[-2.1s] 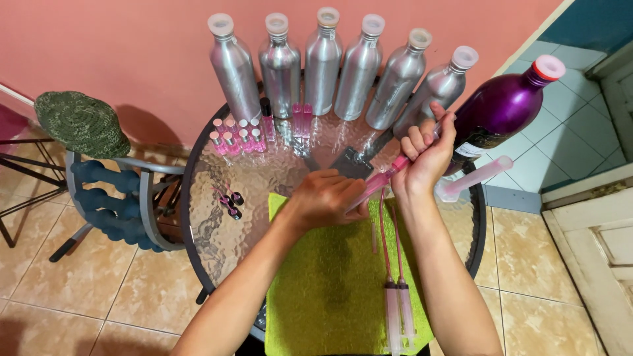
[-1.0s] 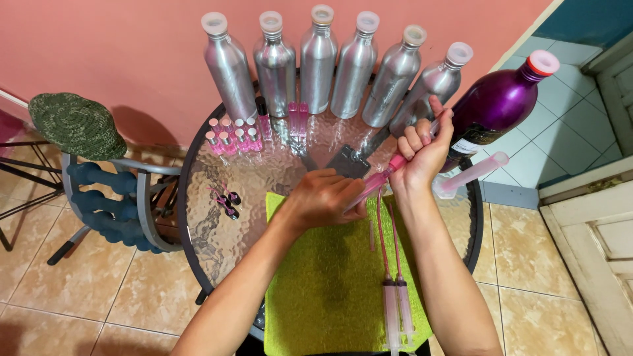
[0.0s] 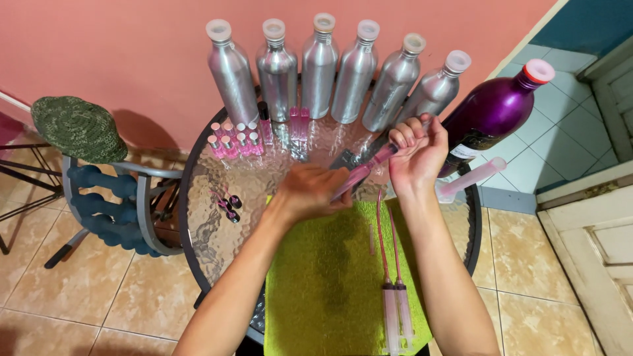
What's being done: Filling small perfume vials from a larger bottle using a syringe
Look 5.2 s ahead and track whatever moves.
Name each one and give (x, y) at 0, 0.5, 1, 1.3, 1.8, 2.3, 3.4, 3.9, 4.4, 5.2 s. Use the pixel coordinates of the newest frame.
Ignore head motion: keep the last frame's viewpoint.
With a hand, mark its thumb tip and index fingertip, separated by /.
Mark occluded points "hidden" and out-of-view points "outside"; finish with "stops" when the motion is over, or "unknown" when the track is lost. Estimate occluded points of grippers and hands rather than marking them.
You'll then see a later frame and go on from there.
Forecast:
plastic syringe with short needle: (401, 141) (412, 149) (412, 148) (412, 148) (413, 147) (413, 139) (424, 151) (432, 151) (430, 152) (426, 143)
slim pink glass perfume vial: (351, 181) (365, 190) (364, 191) (365, 191) (364, 190) (351, 181) (368, 194) (372, 196) (371, 197) (364, 192)
left hand: (342, 185)/(336, 188) (357, 194)/(348, 198) (355, 193)/(348, 198) (357, 193)/(351, 196) (356, 193)/(349, 196) (344, 186)/(338, 187) (357, 197)/(356, 198) (357, 200)/(356, 201) (356, 201)/(357, 200) (346, 197)/(354, 194)
right hand: (437, 119)/(425, 116) (441, 119)/(431, 125) (442, 116)/(430, 120) (443, 116)/(432, 115) (449, 116)/(435, 104) (444, 114)/(442, 96) (459, 121)/(444, 118) (478, 123)/(459, 120) (474, 123)/(456, 120) (468, 118)/(451, 103)

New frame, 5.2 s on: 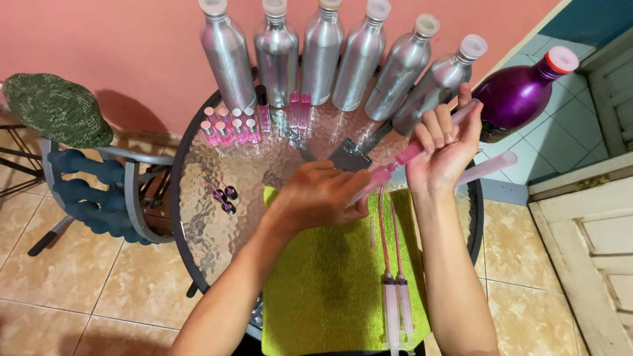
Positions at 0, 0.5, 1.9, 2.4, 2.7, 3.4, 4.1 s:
plastic syringe with short needle: (434, 133) (422, 133) (450, 142) (448, 142) (445, 143) (447, 134) (462, 148)
slim pink glass perfume vial: (370, 183) (363, 180) (380, 194) (380, 195) (382, 195) (373, 189) (387, 198)
left hand: (351, 188)/(360, 185) (349, 187)/(350, 185) (363, 196)/(359, 202) (373, 200)/(375, 199) (368, 204)/(375, 197) (355, 196)/(354, 196) (371, 204)/(405, 190)
right hand: (481, 107)/(464, 91) (460, 103)/(456, 88) (504, 113)/(488, 102) (500, 113)/(487, 104) (493, 111)/(484, 100) (492, 109)/(490, 89) (518, 114)/(502, 122)

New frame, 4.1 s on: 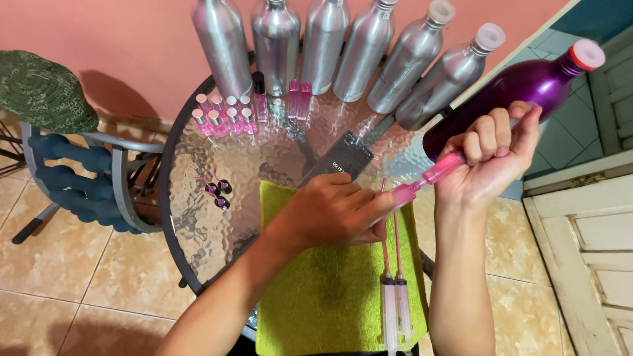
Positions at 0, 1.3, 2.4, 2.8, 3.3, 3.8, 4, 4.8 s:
slim pink glass perfume vial: (393, 201) (387, 196) (385, 194) (374, 164) (382, 182) (386, 194) (390, 198) (368, 161)
left hand: (374, 205)/(412, 193) (370, 204)/(384, 191) (366, 199)/(385, 191) (361, 171)/(358, 165) (371, 187)/(366, 184) (372, 198)/(378, 191) (379, 203)/(386, 196) (363, 168)/(352, 155)
right hand: (536, 114)/(519, 122) (523, 116)/(519, 109) (539, 117)/(528, 90) (542, 123)/(531, 97) (545, 122)/(532, 111) (538, 118)/(523, 114) (536, 116)/(521, 115) (584, 141)/(506, 153)

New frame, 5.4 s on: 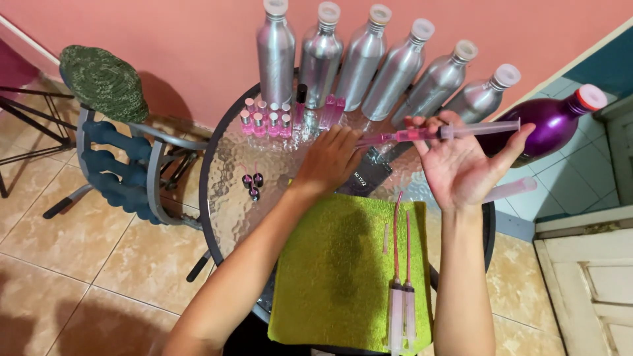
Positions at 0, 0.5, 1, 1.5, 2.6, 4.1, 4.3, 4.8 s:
plastic syringe with short needle: (460, 131) (462, 137) (457, 148) (458, 149) (452, 144) (468, 157) stops
slim pink glass perfume vial: (377, 139) (376, 147) (374, 152) (378, 156) (374, 154) (380, 163) stops
left hand: (367, 149)/(360, 138) (371, 155)/(372, 141) (370, 162)/(364, 143) (375, 165)/(368, 151) (372, 164)/(367, 151) (379, 172)/(372, 163) stops
right hand: (532, 133)/(443, 120) (545, 142)/(472, 147) (531, 142)/(475, 159) (521, 138)/(477, 151) (518, 134)/(470, 155) (526, 149)/(489, 153) stops

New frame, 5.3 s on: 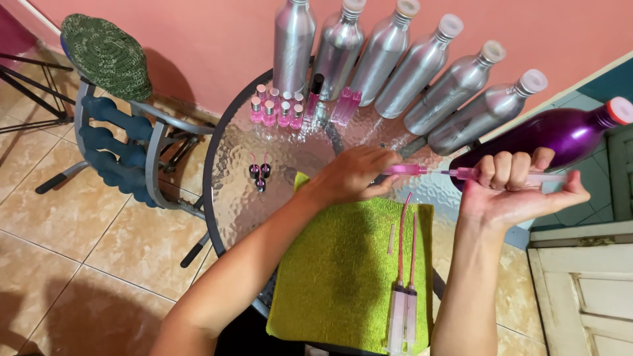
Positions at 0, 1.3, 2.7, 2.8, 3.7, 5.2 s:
right hand: (577, 178)/(537, 167) (585, 172)/(526, 162) (571, 165)/(549, 170) (571, 165)/(552, 169) (567, 165)/(552, 159) (566, 167)/(553, 162)

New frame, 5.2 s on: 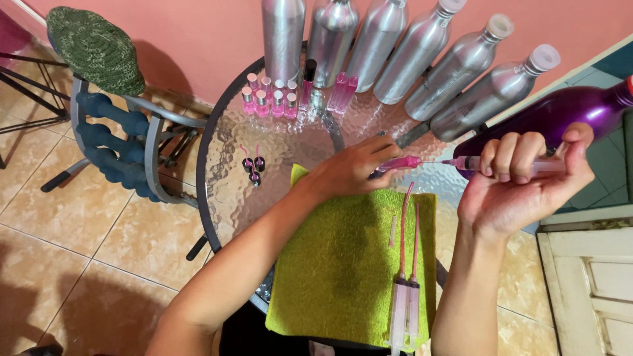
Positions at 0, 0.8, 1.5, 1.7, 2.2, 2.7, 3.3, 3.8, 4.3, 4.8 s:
plastic syringe with short needle: (508, 165) (502, 163) (500, 162) (502, 161) (503, 158) (511, 139) (557, 278) (434, 273) (406, 235) (454, 321)
slim pink glass perfume vial: (396, 164) (396, 165) (395, 164) (395, 164) (396, 164) (391, 155) (404, 145) (331, 230) stops
left hand: (390, 171)/(399, 161) (394, 173)/(399, 162) (392, 173)/(398, 162) (393, 173)/(399, 162) (393, 174)/(398, 163) (388, 162)/(401, 147) (400, 161)/(407, 148) (334, 249)/(339, 223) (330, 253)/(327, 236) (323, 253)/(326, 241)
right hand: (573, 147)/(559, 143) (563, 147)/(554, 138) (556, 141)/(556, 134) (556, 139)/(556, 134) (563, 147)/(557, 126) (556, 135)/(562, 129) (560, 299)/(560, 303) (411, 283)/(417, 279) (393, 244)/(403, 237) (411, 313)/(438, 316)

